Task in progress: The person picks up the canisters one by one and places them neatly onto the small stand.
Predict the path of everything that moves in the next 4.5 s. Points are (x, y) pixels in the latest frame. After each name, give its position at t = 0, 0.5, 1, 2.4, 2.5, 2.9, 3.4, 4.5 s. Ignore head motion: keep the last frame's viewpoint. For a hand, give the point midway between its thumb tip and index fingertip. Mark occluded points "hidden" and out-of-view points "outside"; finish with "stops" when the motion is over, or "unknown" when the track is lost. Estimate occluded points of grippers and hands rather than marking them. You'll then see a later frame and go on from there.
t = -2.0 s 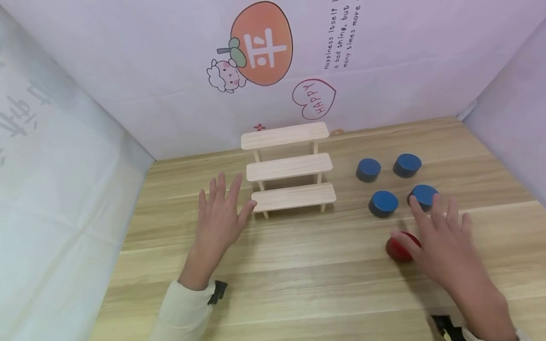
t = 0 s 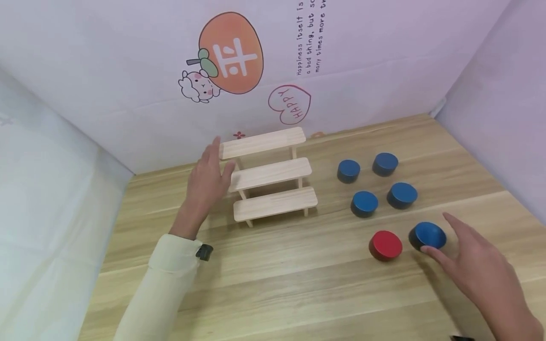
blue round canister: (427, 237) (427, 237) (427, 237) (427, 237) (427, 237) (424, 235) (425, 233) (375, 205)
right hand: (440, 232) (446, 236) (446, 236) (438, 230) (436, 230) (431, 234) (433, 231) (392, 202)

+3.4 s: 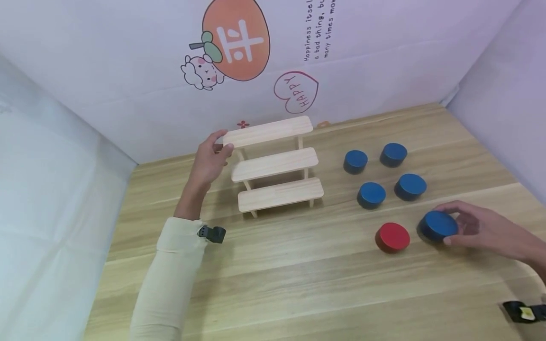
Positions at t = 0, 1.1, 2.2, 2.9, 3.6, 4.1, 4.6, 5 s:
blue round canister: (438, 226) (398, 197) (325, 169) (278, 148) (247, 131) (239, 127) stops
right hand: (444, 224) (403, 195) (330, 166) (281, 145) (251, 128) (242, 126) stops

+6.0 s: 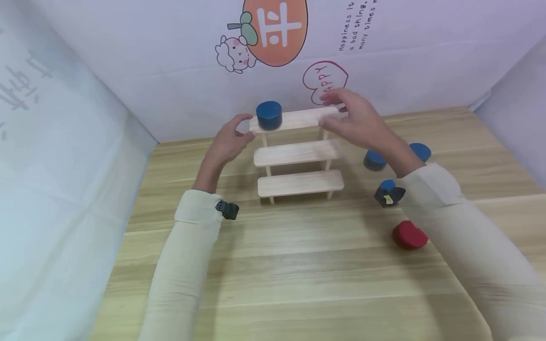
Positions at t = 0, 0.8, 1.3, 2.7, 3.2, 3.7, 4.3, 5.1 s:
right hand: (327, 109) (376, 136) (400, 157) (456, 213) (443, 226) (431, 232) (424, 233) (413, 233)

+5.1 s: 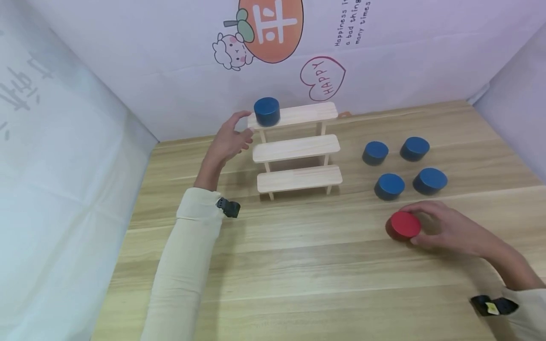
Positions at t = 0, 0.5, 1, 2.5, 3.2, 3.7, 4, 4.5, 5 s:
red round canister: (404, 226) (391, 224) (368, 213) (327, 165) (325, 127) (319, 112) (317, 107) stops
right hand: (410, 226) (397, 222) (373, 214) (333, 163) (332, 124) (325, 111) (324, 105) stops

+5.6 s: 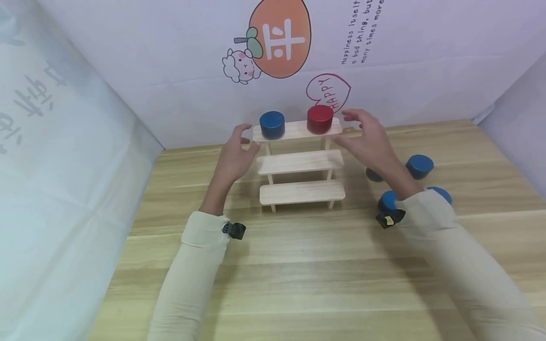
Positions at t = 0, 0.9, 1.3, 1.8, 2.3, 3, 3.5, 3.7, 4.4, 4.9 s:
left hand: (260, 132) (263, 132) (262, 137) (257, 144) (264, 156) (267, 160) stops
right hand: (343, 123) (369, 144) (394, 161) (432, 174) (456, 171) (458, 189) (459, 194) (455, 197) (442, 198) (441, 199)

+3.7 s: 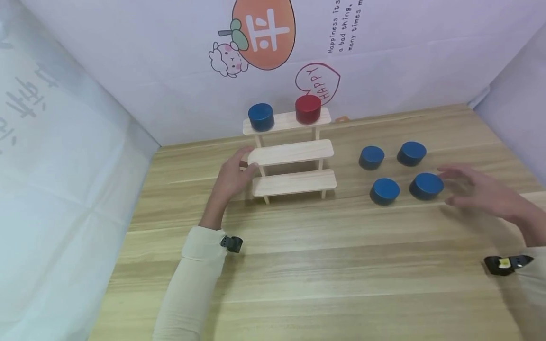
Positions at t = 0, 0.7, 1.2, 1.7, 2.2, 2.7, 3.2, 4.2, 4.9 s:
blue round canister: (427, 187) (427, 187) (424, 187) (431, 183) (426, 176) (410, 167) (388, 158) (339, 151) (313, 151)
right hand: (447, 183) (434, 185) (434, 186) (439, 179) (435, 173) (421, 163) (403, 155) (354, 149) (329, 150)

